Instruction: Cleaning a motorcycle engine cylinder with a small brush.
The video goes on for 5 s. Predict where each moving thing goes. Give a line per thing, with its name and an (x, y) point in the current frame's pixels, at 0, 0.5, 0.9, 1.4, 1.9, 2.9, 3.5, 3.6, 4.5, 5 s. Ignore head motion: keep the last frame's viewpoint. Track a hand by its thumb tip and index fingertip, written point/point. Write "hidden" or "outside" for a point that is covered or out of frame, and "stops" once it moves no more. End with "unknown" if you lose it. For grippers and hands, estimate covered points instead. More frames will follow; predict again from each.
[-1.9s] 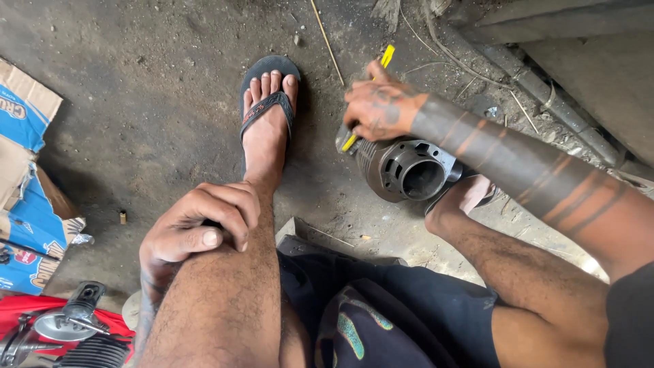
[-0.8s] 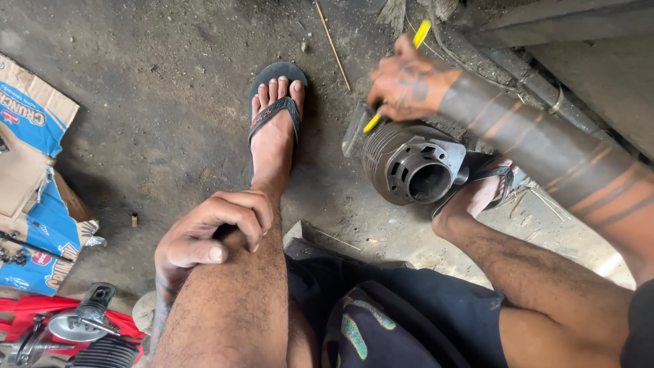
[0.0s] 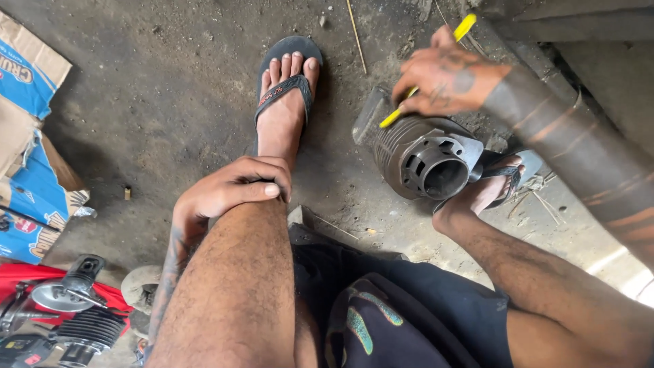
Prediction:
small yellow brush: (427, 72) (427, 72) (470, 86) (486, 110) (462, 96) (424, 76) (406, 88) (424, 67) (417, 64) (393, 97)
left hand: (277, 189)/(281, 204) (276, 192)/(283, 205) (273, 192)/(282, 205) (297, 110)/(295, 104) (281, 188)/(290, 200) (268, 176)/(270, 188) (266, 166)/(267, 178) stops
right hand: (405, 107)/(403, 104) (407, 104)/(404, 104) (443, 102)/(436, 97) (455, 107)/(445, 106) (435, 107)/(423, 102) (405, 112)/(399, 111) (392, 126)/(386, 122) (401, 115)/(394, 111) (399, 105)/(390, 110) (381, 131)/(376, 129)

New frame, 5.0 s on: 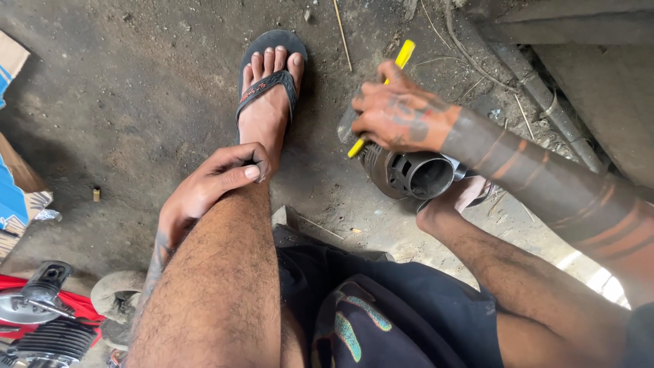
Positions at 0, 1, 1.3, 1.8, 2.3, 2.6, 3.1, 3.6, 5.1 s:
small yellow brush: (380, 99) (403, 74) (407, 70) (388, 97) (406, 73) (408, 72) (394, 88) (417, 69) (472, 98)
left hand: (253, 171)/(255, 185) (251, 173)/(256, 187) (253, 173)/(257, 189) (249, 171)/(257, 185) (250, 174)/(258, 187) (250, 174)/(260, 187) (249, 172)/(255, 189) (249, 172)/(255, 189) (278, 93)/(265, 86)
right hand: (368, 133)/(363, 131) (386, 112)/(380, 114) (389, 108)/(380, 109) (372, 128)/(365, 127) (384, 113)/(379, 115) (384, 117)/(378, 114) (374, 121)/(373, 120) (383, 110)/(381, 109) (440, 111)/(427, 107)

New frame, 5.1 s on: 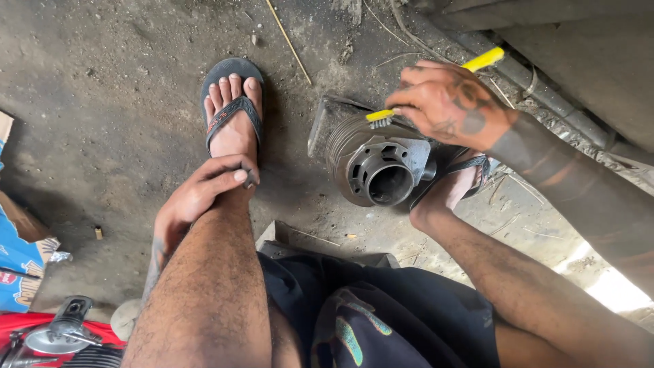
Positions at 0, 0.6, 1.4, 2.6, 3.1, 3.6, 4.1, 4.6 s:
small yellow brush: (435, 87) (380, 75) (381, 68) (368, 101) (451, 97) (496, 162) (512, 169) (466, 163)
left hand: (253, 116)/(241, 111) (256, 160)/(262, 169) (255, 161)/(260, 169) (255, 160)/(261, 168) (243, 160)/(249, 169) (283, 151)/(286, 148) (322, 210)/(388, 173) (339, 163)/(379, 168)
right hand: (406, 106)/(393, 103) (370, 111)/(355, 110) (366, 116)/(352, 115) (357, 132)/(346, 133) (424, 110)/(409, 105) (471, 170)/(455, 163) (496, 167)/(481, 156) (442, 169)/(433, 150)

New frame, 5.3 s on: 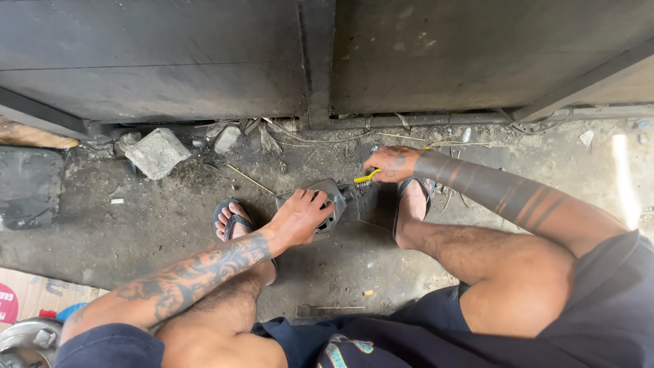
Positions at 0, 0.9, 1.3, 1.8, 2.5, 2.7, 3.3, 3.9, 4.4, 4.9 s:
small yellow brush: (392, 166) (368, 167) (370, 159) (355, 150) (357, 167) (362, 159) (361, 157) (355, 153) (338, 171) (328, 162)
left hand: (313, 223)/(327, 204) (315, 227)/(320, 189) (317, 228)/(318, 192) (313, 229)/(316, 191) (312, 230)/(314, 193) (312, 230)/(313, 193) (310, 233)/(312, 195) (311, 232)/(312, 195) (308, 237)/(313, 195) (312, 233)/(312, 196)
right hand: (377, 179)/(371, 176) (359, 181)/(354, 180) (356, 164)/(354, 165) (340, 156)/(339, 156) (343, 168)/(341, 171) (347, 165)/(343, 164) (349, 167)/(342, 166) (343, 166)/(338, 164) (327, 182)/(334, 180) (323, 175)/(325, 172)

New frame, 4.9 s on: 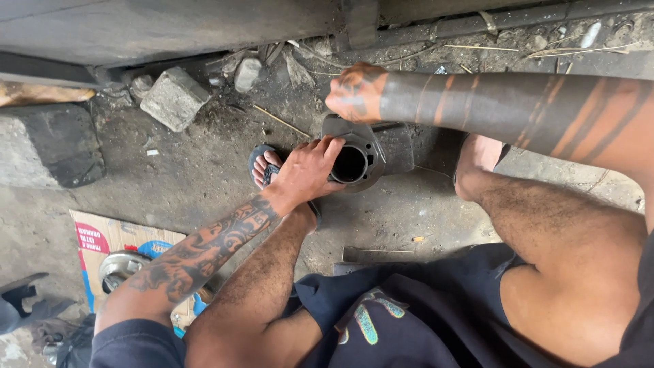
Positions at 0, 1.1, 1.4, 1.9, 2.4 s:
small yellow brush: (356, 90) (451, 59) (460, 53) (465, 62) (458, 74)
left hand: (343, 182)/(336, 140) (364, 176)/(348, 122) (377, 144)/(349, 93) (375, 111)/(352, 113) (359, 117)/(339, 122)
right hand: (350, 109)/(354, 104) (435, 80)/(429, 79) (444, 75)/(448, 75) (451, 79)/(452, 78) (446, 91)/(452, 90)

